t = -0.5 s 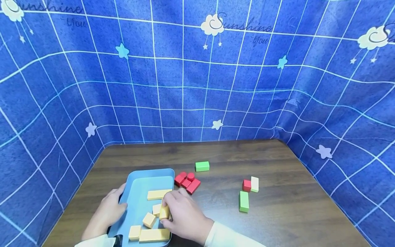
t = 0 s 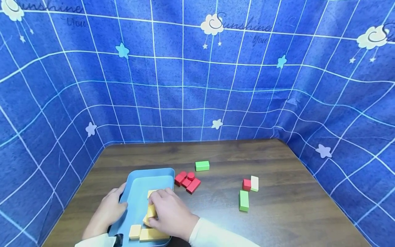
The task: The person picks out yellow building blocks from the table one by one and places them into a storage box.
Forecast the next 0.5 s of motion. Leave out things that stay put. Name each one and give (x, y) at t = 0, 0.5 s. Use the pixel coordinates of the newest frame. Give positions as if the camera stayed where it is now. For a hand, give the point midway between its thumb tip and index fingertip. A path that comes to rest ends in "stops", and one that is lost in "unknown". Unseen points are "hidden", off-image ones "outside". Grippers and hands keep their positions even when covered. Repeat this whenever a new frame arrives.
yellow rectangular block: (152, 210) (144, 213)
right hand: (146, 212) (138, 213)

